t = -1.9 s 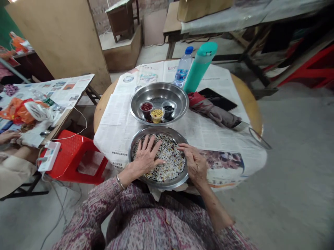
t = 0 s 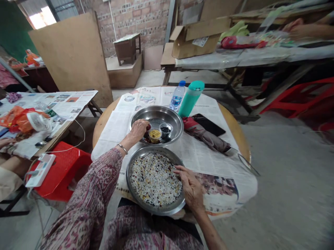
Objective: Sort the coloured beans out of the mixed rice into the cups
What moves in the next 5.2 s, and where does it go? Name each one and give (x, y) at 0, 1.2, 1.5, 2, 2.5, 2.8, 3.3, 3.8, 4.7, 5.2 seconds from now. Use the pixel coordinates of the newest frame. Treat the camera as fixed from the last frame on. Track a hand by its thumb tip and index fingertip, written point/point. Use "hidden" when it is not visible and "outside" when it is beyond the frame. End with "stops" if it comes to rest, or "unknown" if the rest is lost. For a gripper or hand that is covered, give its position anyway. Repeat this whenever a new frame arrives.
left hand: (145, 126)/(149, 127) (144, 169)/(149, 167) (141, 176)/(145, 174) (147, 189)/(152, 189) (152, 165)/(152, 158) (161, 190)/(162, 184) (143, 181)/(148, 178) (147, 181)/(150, 173) (148, 179)/(151, 182) (149, 179)/(152, 179)
right hand: (182, 173)/(173, 173) (154, 169)/(155, 158) (148, 191)/(145, 171) (163, 180)/(161, 172) (166, 180)/(163, 174) (166, 174)/(161, 170) (150, 192)/(147, 187) (157, 178)/(155, 173) (157, 181)/(153, 180) (159, 174)/(155, 171)

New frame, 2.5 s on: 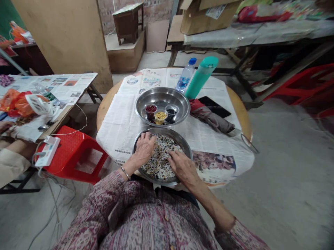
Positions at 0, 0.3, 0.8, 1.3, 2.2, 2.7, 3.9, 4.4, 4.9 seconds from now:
left hand: (156, 145)/(156, 139) (164, 166)/(165, 161) (148, 159)/(153, 156) (151, 159)/(154, 152) (152, 157)/(155, 160) stops
right hand: (169, 158)/(166, 153) (170, 152)/(164, 150) (154, 168)/(151, 164) (160, 156)/(159, 152) (161, 158)/(157, 159) (163, 153)/(159, 151) (160, 116)/(158, 119) (159, 116)/(160, 118) (164, 127)/(162, 130)

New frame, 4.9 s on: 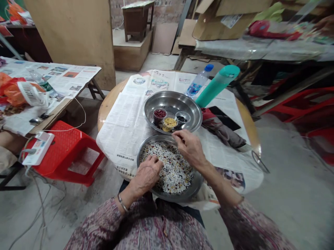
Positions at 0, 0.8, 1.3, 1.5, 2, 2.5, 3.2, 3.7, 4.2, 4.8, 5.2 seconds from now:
left hand: (160, 167)/(162, 168) (164, 170)/(163, 158) (156, 165)/(163, 164) (153, 163)/(164, 160) (161, 166)/(163, 159) (157, 164)/(162, 165) (165, 177)/(168, 163) (154, 160)/(163, 159) (158, 176)/(159, 162) (156, 167)/(164, 162) (159, 168)/(165, 163)
right hand: (174, 135)/(171, 137) (168, 159)/(166, 153) (160, 176)/(158, 175) (154, 178)/(152, 174) (170, 164)/(169, 162) (164, 168)/(157, 166) (169, 165)/(163, 161) (175, 165)/(170, 158) (167, 174)/(170, 163) (167, 168)/(161, 165) (172, 165)/(167, 161)

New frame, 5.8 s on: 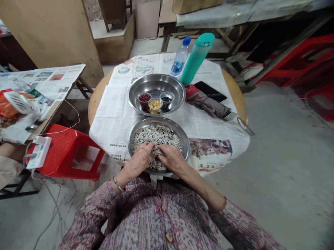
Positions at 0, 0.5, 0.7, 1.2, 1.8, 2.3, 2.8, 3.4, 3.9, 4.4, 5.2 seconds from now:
left hand: (149, 153)/(156, 147) (152, 134)/(155, 131) (151, 133)/(157, 125) (150, 146)/(155, 147) (141, 149)/(147, 141) (152, 154)/(159, 147) (152, 151)/(161, 144) (150, 139)/(157, 138) (148, 144)/(151, 143) (150, 162)/(152, 150) (154, 151)/(159, 147)
right hand: (160, 155)/(155, 149) (164, 135)/(158, 132) (162, 133)/(157, 128) (160, 146)/(156, 147) (169, 145)/(164, 140) (164, 148)/(157, 145) (163, 146)/(154, 144) (162, 154)/(156, 152) (160, 147)/(155, 147) (163, 160)/(162, 146) (166, 142)/(159, 138)

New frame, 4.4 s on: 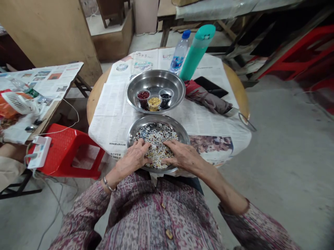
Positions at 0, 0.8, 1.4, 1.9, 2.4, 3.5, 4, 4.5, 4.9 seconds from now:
left hand: (150, 160)/(151, 148) (153, 149)/(159, 145) (158, 156)/(161, 155) (153, 159)/(156, 151) (145, 150)/(155, 148) (134, 142)/(142, 138) (138, 142)/(144, 140) (147, 151)/(155, 148) (146, 142)/(150, 143)
right hand: (163, 158)/(162, 144) (165, 140)/(158, 136) (169, 142)/(162, 140) (167, 142)/(161, 141) (166, 140)/(162, 140) (150, 155)/(146, 149) (165, 140)/(161, 139) (157, 149)/(152, 147) (164, 142)/(160, 140)

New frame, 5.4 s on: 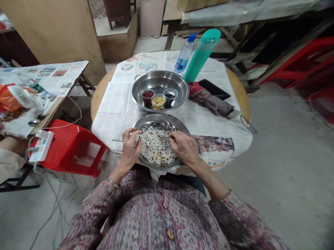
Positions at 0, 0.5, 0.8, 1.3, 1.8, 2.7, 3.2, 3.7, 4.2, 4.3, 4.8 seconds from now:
left hand: (139, 138)/(142, 133) (133, 138)/(134, 127) (133, 139)/(134, 135) (132, 138)/(134, 133) stops
right hand: (170, 138)/(167, 140) (169, 140)/(165, 141) (164, 141)/(162, 142) (169, 142)/(166, 143) (168, 142)/(166, 144) (160, 143)/(158, 141) (155, 141)/(153, 142) (171, 134)/(168, 135) (163, 143)/(158, 140) (159, 142)/(154, 139) (152, 148)/(148, 151)

